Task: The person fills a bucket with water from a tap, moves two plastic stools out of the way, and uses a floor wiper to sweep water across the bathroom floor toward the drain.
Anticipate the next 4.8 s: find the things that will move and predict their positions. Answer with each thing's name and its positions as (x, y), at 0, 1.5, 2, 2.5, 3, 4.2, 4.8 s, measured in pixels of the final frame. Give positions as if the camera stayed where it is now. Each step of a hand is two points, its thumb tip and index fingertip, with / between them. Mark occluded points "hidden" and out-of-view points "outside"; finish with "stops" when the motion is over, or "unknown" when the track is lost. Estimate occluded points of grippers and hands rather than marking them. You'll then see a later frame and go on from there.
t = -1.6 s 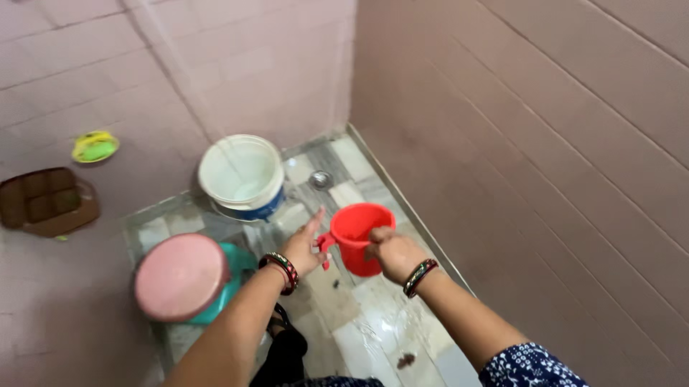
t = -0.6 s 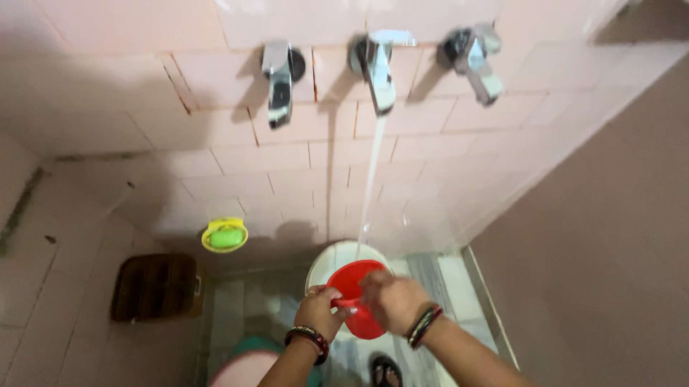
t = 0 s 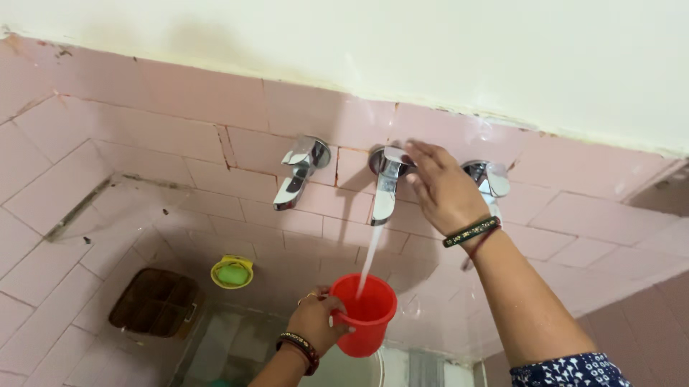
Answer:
red plastic mug: (363, 313) (308, 382) outside outside stops
white bucket with blue label: (350, 371) (350, 371) (353, 361) (362, 359) outside outside outside
left hand: (347, 330)/(342, 312) outside outside outside outside outside outside
right hand: (409, 180)/(406, 146) (340, 383)/(339, 371) outside outside outside outside outside

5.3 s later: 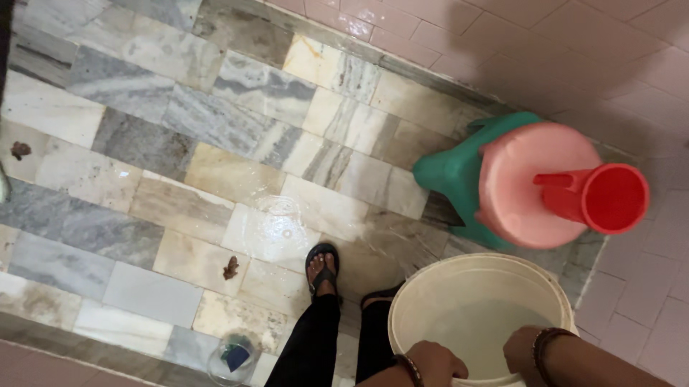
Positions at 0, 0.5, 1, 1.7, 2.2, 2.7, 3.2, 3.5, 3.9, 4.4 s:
white bucket with blue label: (481, 320) (495, 327) outside outside (604, 364) (496, 371) (404, 354) outside outside outside
left hand: (452, 386)/(463, 381) (458, 386)/(460, 356) outside outside (550, 374)/(544, 376) outside (457, 331)/(478, 300) (461, 383)/(485, 362) outside outside
right hand: (539, 383)/(530, 375) outside outside outside outside outside (316, 375)/(317, 371) (298, 380)/(300, 377) (305, 384)/(307, 384) outside

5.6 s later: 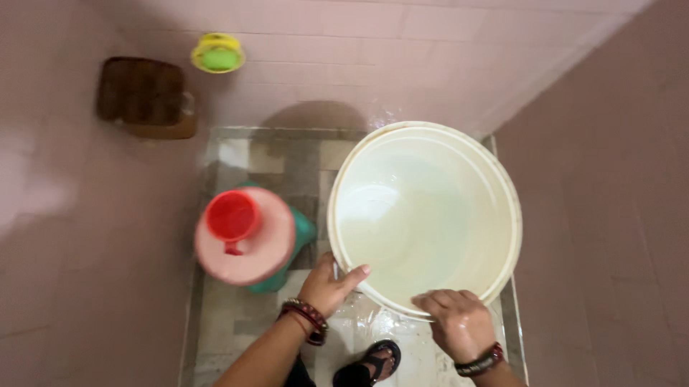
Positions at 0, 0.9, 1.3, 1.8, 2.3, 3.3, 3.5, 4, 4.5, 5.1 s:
red plastic mug: (234, 217) (163, 138) (216, 194) (187, 241) stops
white bucket with blue label: (424, 218) (343, 200) (239, 184) (188, 202) (186, 192) stops
left hand: (362, 270)/(345, 257) (163, 192)/(161, 184) (210, 215)/(212, 211) (190, 279)/(187, 280) (275, 258)/(286, 240) outside outside unknown
right hand: (434, 309)/(421, 302) (350, 278)/(339, 281) (268, 265)/(253, 261) (217, 290)/(211, 282) (313, 308)/(315, 273) outside unknown

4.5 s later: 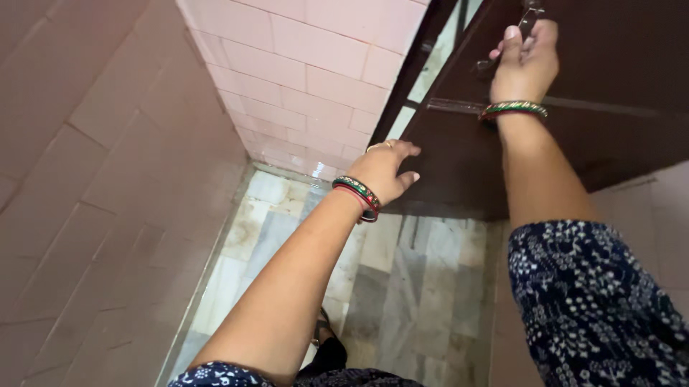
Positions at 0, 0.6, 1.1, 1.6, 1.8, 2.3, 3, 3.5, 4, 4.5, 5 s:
dark brown door: (549, 118) (583, 177) (656, 286) (668, 298) (521, 362) stops
left hand: (416, 176)/(416, 151) (507, 254)/(496, 210) outside/(586, 375) outside/(532, 365) (498, 341)/(497, 313) (376, 229)/(372, 212) outside/(251, 381) outside outside outside outside
right hand: (512, 28)/(519, 28) (606, 202)/(601, 201) outside outside (592, 315)/(637, 290) (407, 237)/(400, 218) (312, 325)/(294, 319) outside outside outside outside

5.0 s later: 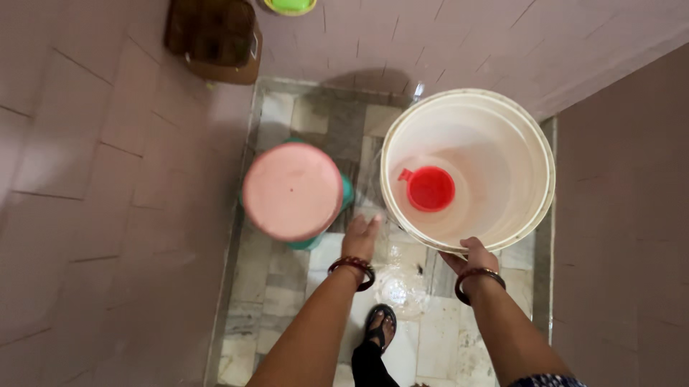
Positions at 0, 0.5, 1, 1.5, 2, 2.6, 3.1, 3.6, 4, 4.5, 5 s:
white bucket with blue label: (467, 172) (425, 210) (417, 215) (417, 215) (417, 215) (417, 215) hidden hidden hidden hidden hidden
round pink plastic stool: (293, 190) (294, 192) (261, 203) (197, 254) (169, 363) outside outside outside outside outside outside
square green plastic stool: (343, 193) (343, 193) (343, 193) (304, 201) (288, 289) outside outside outside outside outside outside
left hand: (378, 219)/(361, 217) (299, 237)/(306, 246) (250, 240)/(242, 233) (213, 299)/(190, 296) (208, 379)/outside outside outside outside outside outside outside
right hand: (467, 240)/(464, 245) (423, 264)/(422, 266) (352, 241)/(353, 244) (313, 215)/(328, 212) (288, 251)/(316, 244) outside/(309, 370) outside outside outside outside outside

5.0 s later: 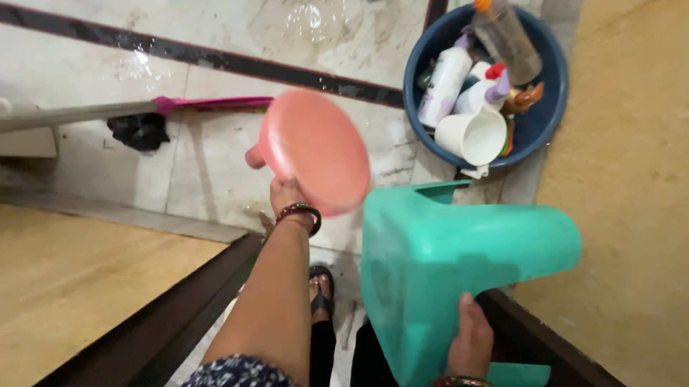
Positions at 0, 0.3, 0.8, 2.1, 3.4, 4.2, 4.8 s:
round pink plastic stool: (313, 151) (321, 84) (321, 84) hidden hidden hidden hidden
square green plastic stool: (447, 274) (446, 259) (328, 198) (176, 39) stops
pink floor wiper with metal handle: (164, 105) (164, 105) (164, 105) (164, 105) outside outside outside
left hand: (294, 174)/(289, 170) (317, 175)/(304, 167) (240, 154)/(221, 144) (288, 166)/(262, 136) unknown
right hand: (466, 293)/(454, 290) (493, 290)/(475, 279) (431, 210)/(405, 204) (265, 156)/(259, 126) unknown

